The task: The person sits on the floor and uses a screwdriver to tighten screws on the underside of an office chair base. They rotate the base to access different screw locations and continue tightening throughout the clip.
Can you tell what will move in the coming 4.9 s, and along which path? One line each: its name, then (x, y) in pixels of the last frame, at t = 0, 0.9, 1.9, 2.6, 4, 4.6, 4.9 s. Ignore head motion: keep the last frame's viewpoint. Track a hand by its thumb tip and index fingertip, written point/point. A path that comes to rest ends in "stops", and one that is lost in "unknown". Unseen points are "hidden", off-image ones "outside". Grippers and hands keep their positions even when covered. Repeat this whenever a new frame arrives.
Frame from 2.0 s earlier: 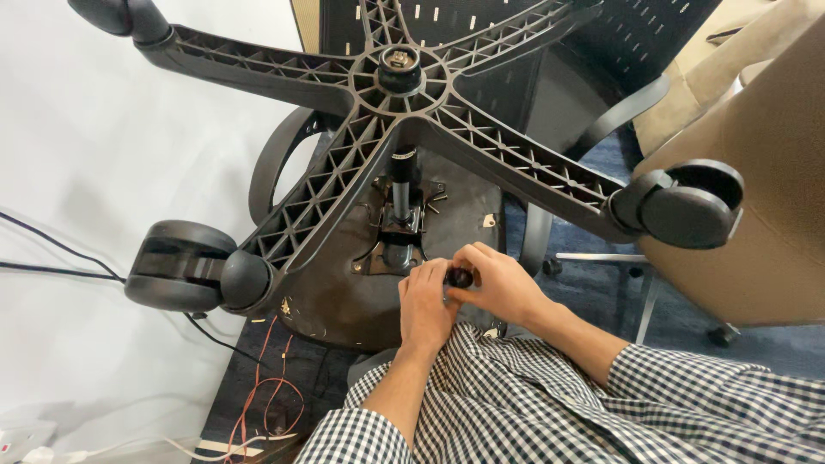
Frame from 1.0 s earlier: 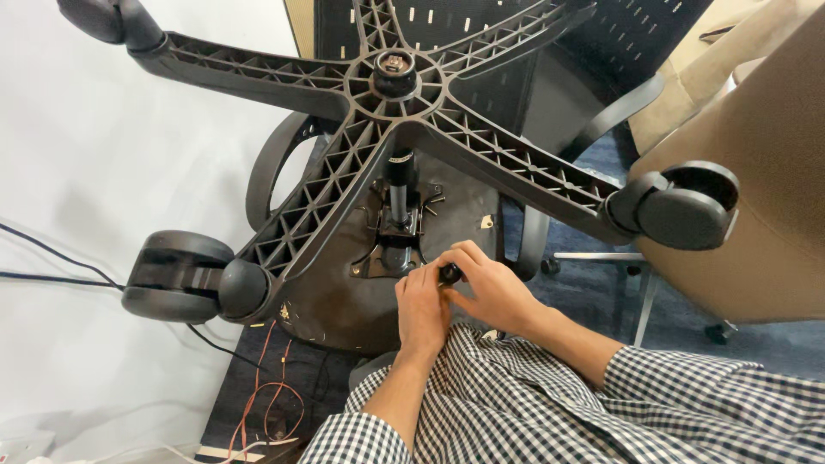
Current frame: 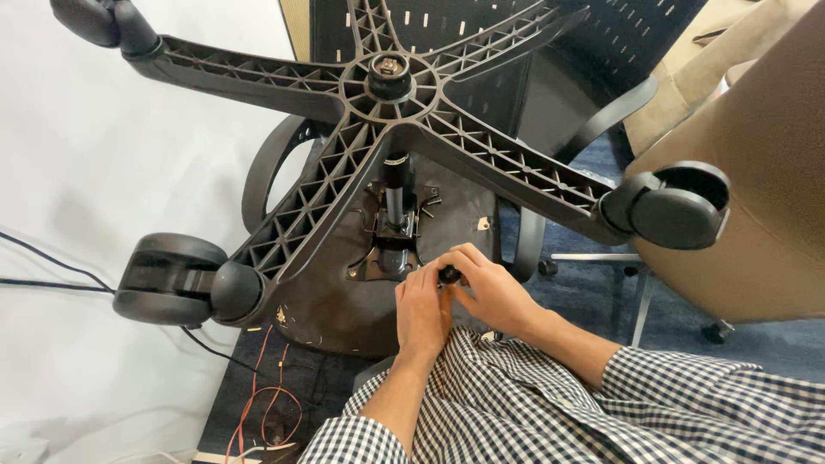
left hand: (448, 289)/(443, 260) (449, 299)/(437, 256) (444, 306)/(436, 260) (445, 305)/(444, 271) (450, 302)/(447, 262) (443, 294)/(442, 259) (442, 304)/(441, 265)
right hand: (451, 291)/(441, 263) (446, 293)/(451, 264) (449, 309)/(441, 280) (450, 303)/(445, 271) (447, 291)/(454, 264) (448, 292)/(447, 263) (447, 299)/(449, 269)

